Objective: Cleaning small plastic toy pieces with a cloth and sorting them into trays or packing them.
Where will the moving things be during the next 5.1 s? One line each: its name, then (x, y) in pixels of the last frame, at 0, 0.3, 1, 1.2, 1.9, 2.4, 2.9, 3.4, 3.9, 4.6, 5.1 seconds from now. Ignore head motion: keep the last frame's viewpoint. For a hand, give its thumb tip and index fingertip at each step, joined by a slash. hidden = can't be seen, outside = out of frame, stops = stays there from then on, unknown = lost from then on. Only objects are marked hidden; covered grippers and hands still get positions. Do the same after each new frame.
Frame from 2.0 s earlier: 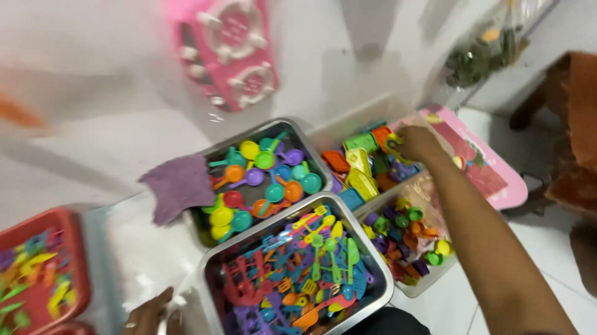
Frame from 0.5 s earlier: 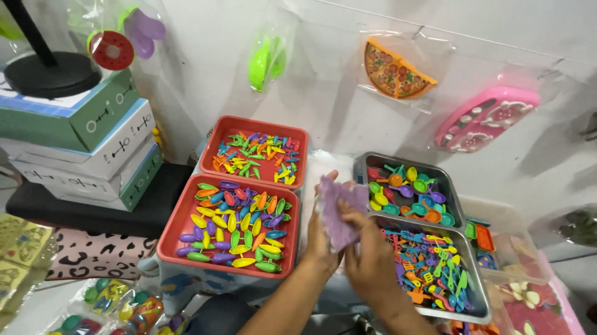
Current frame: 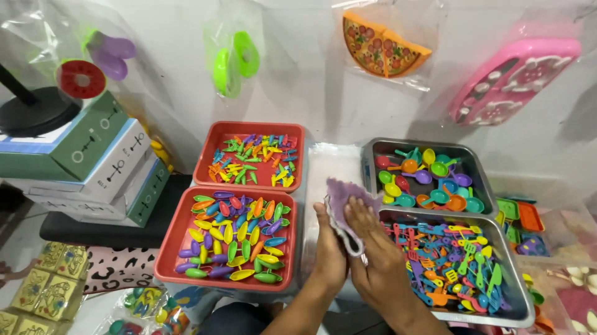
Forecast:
purple and white cleaning cloth: (349, 210) (351, 215) (354, 228) (352, 209) (356, 213) (346, 226) (324, 251) (336, 240) (329, 239) (333, 225) (334, 226)
yellow toy stove with blue burners: hidden hidden (331, 197) (332, 201) (341, 239) (330, 204) (306, 204) (309, 206) (324, 202) hidden hidden
left hand: (310, 208)/(345, 193) (329, 210)/(360, 215) (317, 205)/(345, 195) (320, 205)/(348, 203) (319, 197)/(347, 228) (308, 193)/(342, 178) (270, 195)/(300, 174) (275, 195)/(311, 174) (303, 192)/(328, 177) (294, 200)/(328, 179) (292, 200)/(332, 186)
right hand: (352, 252)/(342, 215) (350, 252)/(343, 210) (344, 255)/(342, 254) (347, 243)/(344, 227) (358, 240)/(353, 233) (350, 255)/(349, 225) (333, 278)/(329, 260) (347, 266)/(339, 230) (332, 271)/(322, 234) (330, 262)/(322, 225) (333, 264)/(325, 216)

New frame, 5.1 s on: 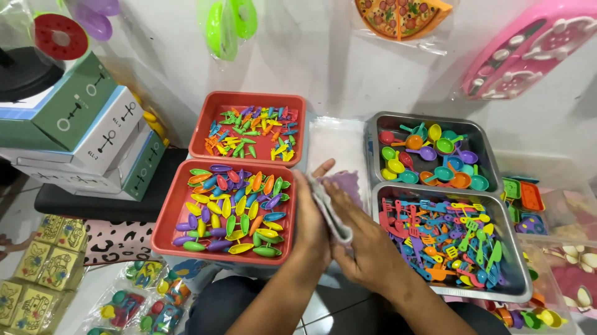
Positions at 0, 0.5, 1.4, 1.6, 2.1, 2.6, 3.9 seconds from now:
purple and white cleaning cloth: (336, 203) (350, 199) (368, 206) (409, 186) (340, 218) (386, 212) (388, 194)
yellow toy stove with blue burners: hidden hidden (357, 244) (360, 228) (322, 201) (362, 227) (359, 193)
left hand: (292, 175)/(335, 161) (317, 184)/(352, 174) (341, 177)/(364, 172) (351, 182)/(368, 172) (305, 166)/(335, 167) (360, 188)/(371, 235) (370, 194)/(358, 177)
right hand: (336, 241)/(327, 192) (343, 221)/(338, 185) (359, 219)/(363, 191) (422, 187)/(416, 178) (344, 234)/(338, 204) (388, 217)/(378, 186) (383, 193)/(380, 184)

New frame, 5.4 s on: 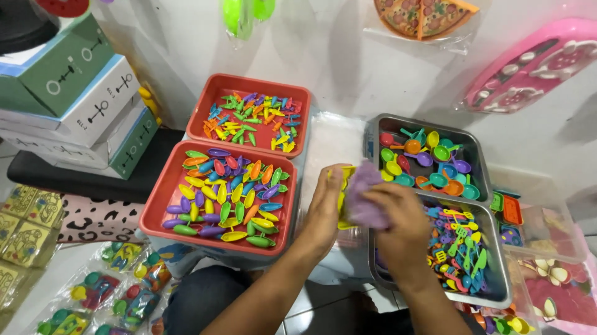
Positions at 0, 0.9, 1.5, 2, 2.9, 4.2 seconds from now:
purple and white cleaning cloth: (367, 197) (365, 192) (364, 199) (362, 198) (370, 194) (378, 186)
yellow toy stove with blue burners: (346, 197) (345, 192) (354, 185) (350, 182) (361, 184) (358, 207)
left hand: (335, 170)/(348, 162) (326, 169)/(361, 163) (337, 173)/(370, 167) (334, 172)/(368, 168) (352, 180)/(372, 170) (353, 172)/(374, 190)
right hand: (372, 206)/(368, 190) (366, 220)/(354, 196) (360, 223)/(352, 203) (358, 223)/(349, 203) (364, 213)/(360, 186) (379, 202)/(365, 190)

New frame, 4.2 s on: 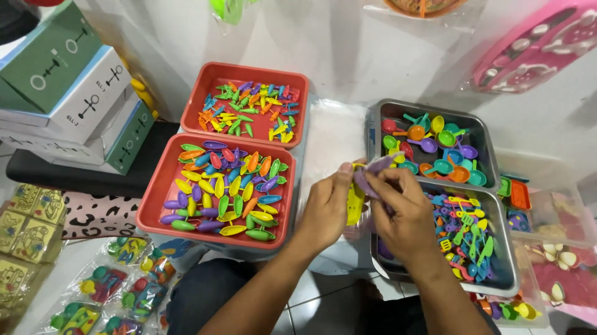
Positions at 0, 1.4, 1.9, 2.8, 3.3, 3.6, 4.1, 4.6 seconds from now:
purple and white cleaning cloth: (375, 177) (361, 199) (360, 204) (361, 228) (356, 198) (356, 201) (363, 196) (366, 190)
yellow toy stove with blue burners: (354, 199) (341, 174) (338, 174) (331, 172) (351, 172) (350, 173) (356, 173) (352, 184)
left hand: (348, 164)/(371, 181) (314, 149)/(349, 138) (311, 153)/(346, 136) (309, 158)/(339, 135) (330, 166)/(360, 153) (330, 164)/(360, 150) (341, 168)/(359, 148) (331, 162)/(358, 145)
right hand: (376, 193)/(362, 182) (355, 208)/(348, 198) (353, 214)/(350, 195) (362, 212)/(354, 198) (351, 211)/(345, 196) (355, 211)/(346, 191) (360, 194)/(355, 183) (363, 192)/(358, 184)

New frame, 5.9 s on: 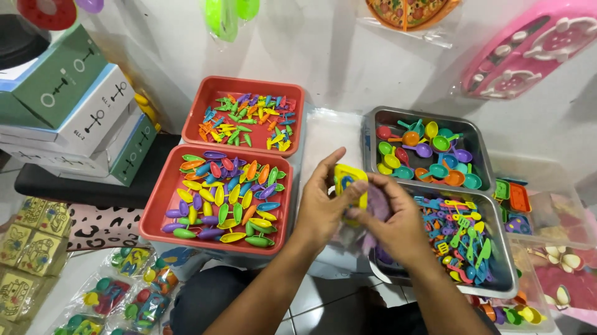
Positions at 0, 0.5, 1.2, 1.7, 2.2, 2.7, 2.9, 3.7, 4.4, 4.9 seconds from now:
purple and white cleaning cloth: (375, 210) (387, 201) (360, 176) (370, 181) (334, 187) (340, 189) (355, 182) (365, 179) (347, 179) (340, 180)
yellow toy stove with blue burners: (350, 191) (330, 181) (339, 167) (355, 211) (314, 169) (331, 166) (348, 192) (348, 193) (326, 171) (324, 168)
left hand: (365, 185)/(343, 148) (324, 160)/(334, 145) (330, 173)/(349, 158) (353, 180)/(357, 214) (293, 158)/(320, 141) (314, 157)/(330, 138) (327, 166)/(345, 146) (336, 170)/(356, 149) (305, 159)/(336, 143) (308, 164)/(340, 146)
right hand: (355, 213)/(363, 182) (398, 185)/(396, 173) (348, 213)/(347, 188) (367, 196)/(365, 174) (325, 228)/(318, 205) (341, 213)/(336, 185) (368, 193)/(363, 172) (362, 200)/(362, 176) (336, 214)/(333, 189) (338, 219)/(332, 194)

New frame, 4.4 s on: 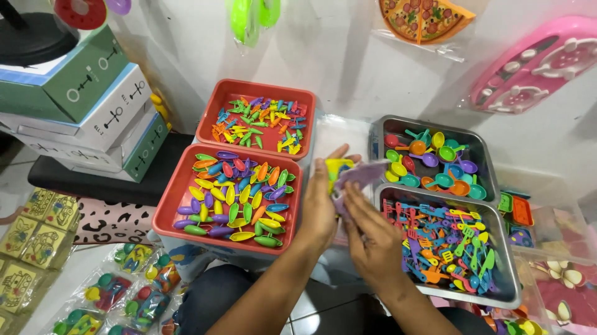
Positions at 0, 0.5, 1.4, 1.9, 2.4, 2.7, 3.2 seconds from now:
purple and white cleaning cloth: (356, 182) (350, 184) (363, 184) (360, 184) (365, 189) (361, 191) (371, 188)
yellow toy stove with blue burners: (336, 174) (334, 171) hidden hidden (342, 195) (340, 192) (346, 187)
left hand: (315, 161)/(347, 147) (319, 166)/(350, 150) (315, 174)/(358, 169) (309, 171)/(362, 176) (320, 174)/(367, 168) (317, 172)/(362, 159) (321, 173)/(352, 144)
right hand: (344, 217)/(342, 192) (346, 222)/(341, 197) (345, 222)/(345, 176) (335, 223)/(342, 183) (339, 227)/(351, 183) (336, 226)/(349, 188) (337, 221)/(361, 185)

